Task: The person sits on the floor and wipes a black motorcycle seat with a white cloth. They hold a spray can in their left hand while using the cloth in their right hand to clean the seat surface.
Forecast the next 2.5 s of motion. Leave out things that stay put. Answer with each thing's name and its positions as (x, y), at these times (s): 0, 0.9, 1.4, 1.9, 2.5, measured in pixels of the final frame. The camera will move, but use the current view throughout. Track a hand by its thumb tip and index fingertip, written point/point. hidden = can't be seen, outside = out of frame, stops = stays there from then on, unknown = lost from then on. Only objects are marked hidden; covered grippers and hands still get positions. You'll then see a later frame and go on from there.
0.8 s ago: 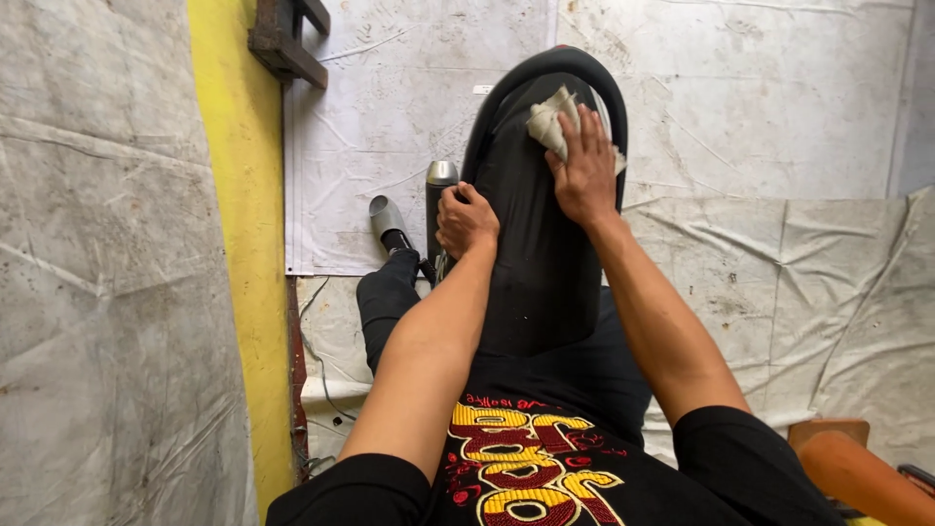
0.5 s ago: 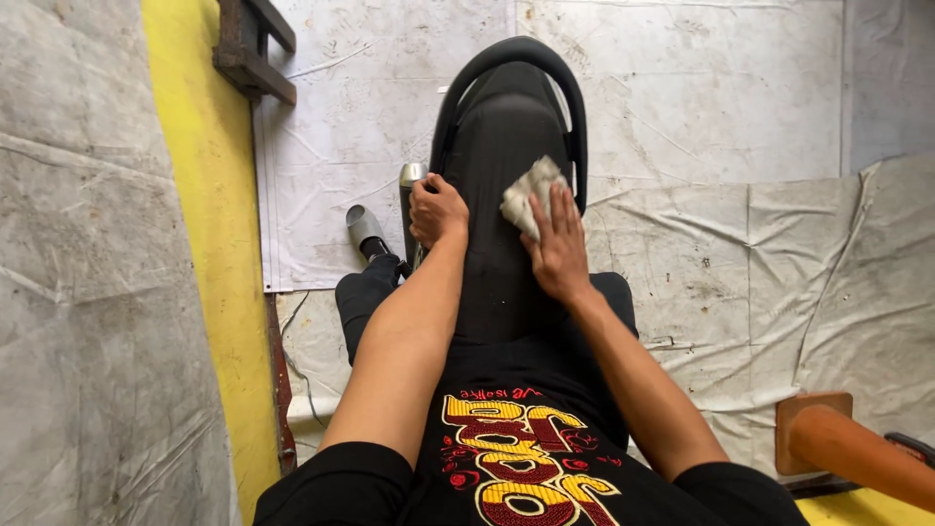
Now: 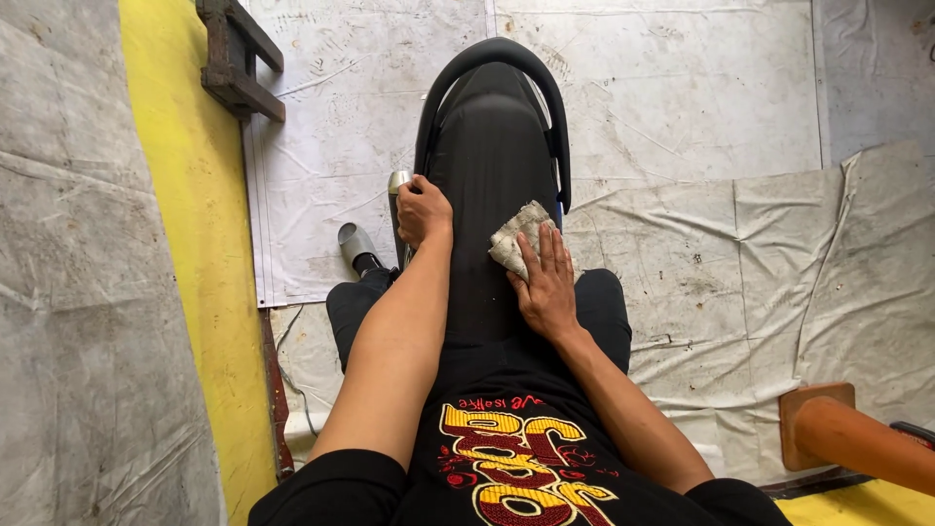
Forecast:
dirty white cloth: (522, 238) (516, 144) (512, 113) (539, 242) (532, 214)
right hand: (510, 276)/(520, 235) (510, 178)/(518, 133) (507, 139)/(512, 100) (531, 274)/(545, 234) (527, 247)/(540, 203)

